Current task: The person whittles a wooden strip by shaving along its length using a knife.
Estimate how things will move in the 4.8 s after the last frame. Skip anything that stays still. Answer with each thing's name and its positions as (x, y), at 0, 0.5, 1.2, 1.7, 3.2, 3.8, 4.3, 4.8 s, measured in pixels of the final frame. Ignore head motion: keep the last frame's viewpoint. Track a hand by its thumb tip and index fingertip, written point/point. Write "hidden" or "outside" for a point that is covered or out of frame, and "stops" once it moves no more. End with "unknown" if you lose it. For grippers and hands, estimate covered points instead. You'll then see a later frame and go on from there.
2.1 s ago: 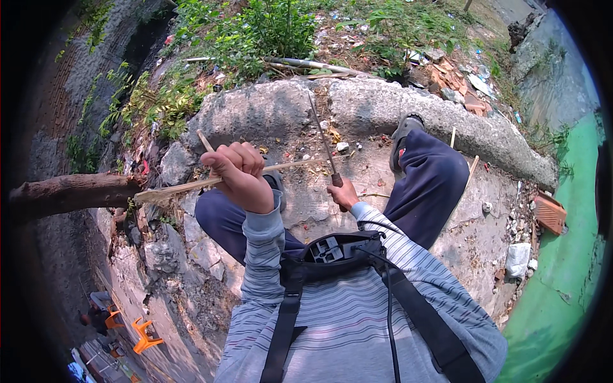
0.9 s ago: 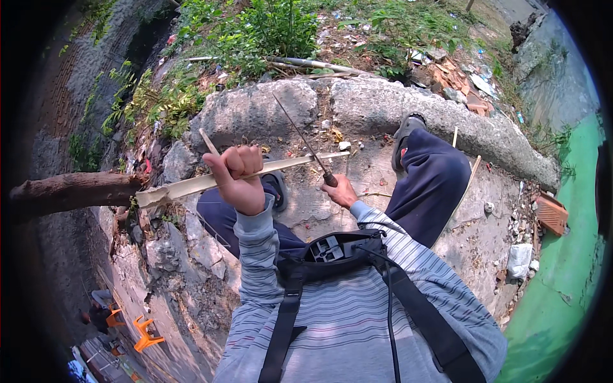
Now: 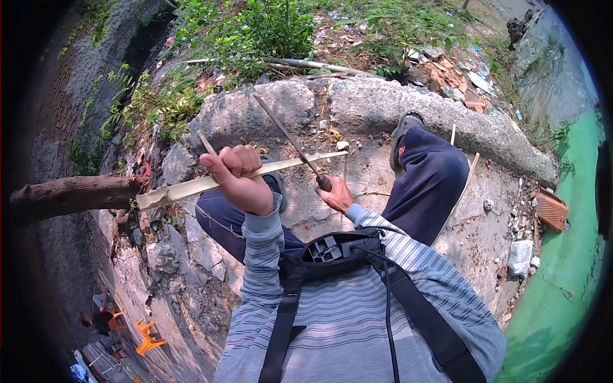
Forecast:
long knife with dark handle: (294, 145) (294, 143) (301, 142) (295, 143) (303, 141) (302, 140) (309, 141) (315, 143)

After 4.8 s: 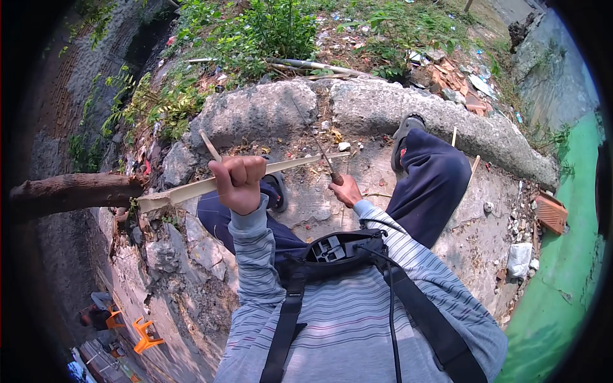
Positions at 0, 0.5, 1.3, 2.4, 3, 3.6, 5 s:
long flat wooden strip: (271, 166) (269, 164) (274, 162) (270, 145) (275, 134) (275, 133) (265, 148)
long knife with dark handle: (317, 143) (322, 146) (317, 142) (333, 155) (346, 162) (339, 158) (316, 149)
right hand: (330, 184)/(337, 185) (333, 183)/(339, 187) (330, 183)/(335, 185) (333, 180)/(338, 191) (350, 178)/(346, 193) (333, 188)/(340, 195) (327, 195)/(335, 194)

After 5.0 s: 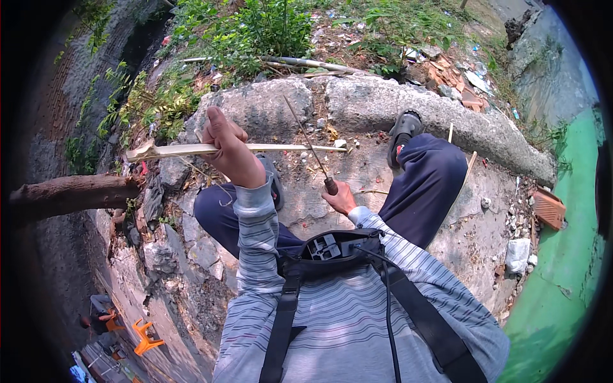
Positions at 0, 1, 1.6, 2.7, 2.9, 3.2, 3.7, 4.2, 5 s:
left hand: (211, 110)/(228, 141) (211, 110)/(231, 142) (205, 114)/(224, 147) (195, 118)/(218, 147) stops

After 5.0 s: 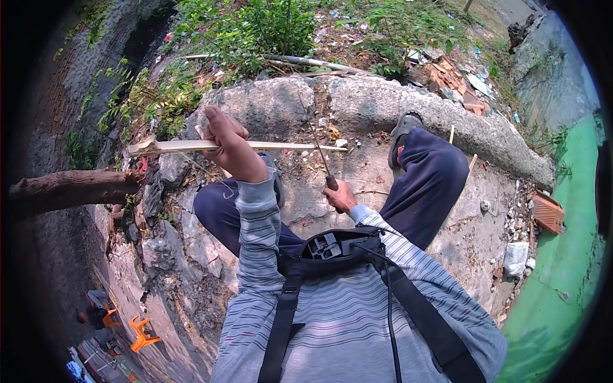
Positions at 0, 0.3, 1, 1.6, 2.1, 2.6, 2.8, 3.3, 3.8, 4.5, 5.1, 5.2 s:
long flat wooden strip: (261, 146) (259, 146) (260, 146) (263, 158) (263, 155) stops
left hand: (208, 110)/(229, 142) (204, 111)/(225, 139) (206, 117)/(222, 143) (217, 156)/(234, 157) (215, 134)/(232, 157) (220, 136)/(236, 159) (220, 133)/(236, 156) (221, 134)/(236, 157) (225, 130)/(239, 155) (227, 130)/(239, 154) (222, 128)/(236, 153) (220, 129)/(235, 154)

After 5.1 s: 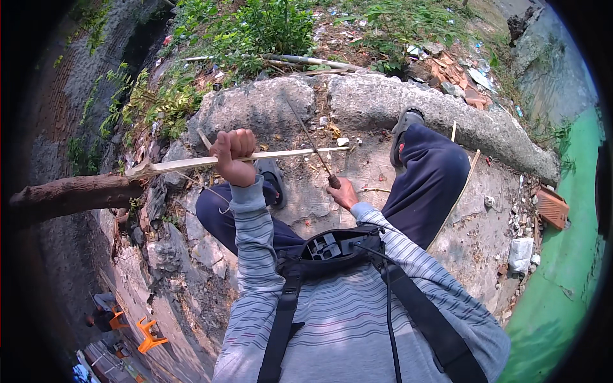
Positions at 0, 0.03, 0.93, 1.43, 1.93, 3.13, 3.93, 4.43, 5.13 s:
long knife with dark handle: (313, 145) (314, 145) (343, 154) (326, 151) (321, 147) (340, 154) (332, 154) (335, 156) (330, 154)
right hand: (328, 188)/(333, 190) (328, 189)/(333, 190) (342, 190)/(344, 193) (332, 188)/(335, 190) (331, 188)/(334, 190) (336, 187)/(341, 189) (333, 189)/(337, 190) (336, 189)/(340, 191) (329, 189)/(333, 189)

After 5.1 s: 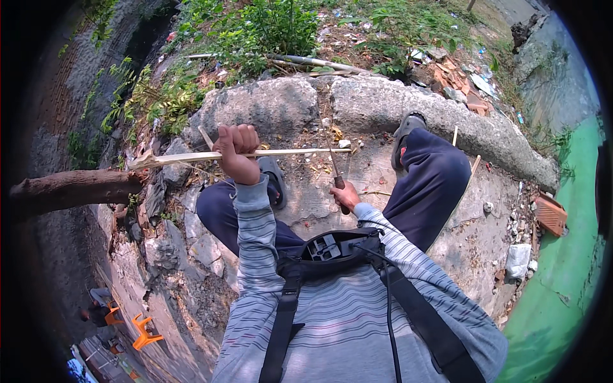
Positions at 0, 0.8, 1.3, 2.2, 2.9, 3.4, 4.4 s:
long flat wooden strip: (262, 153) (262, 153) (271, 151) (269, 152) (269, 153) (270, 152) (276, 152)
long knife with dark handle: (331, 155) (330, 153) (314, 143) (310, 141) (314, 141) (316, 141) (322, 141)

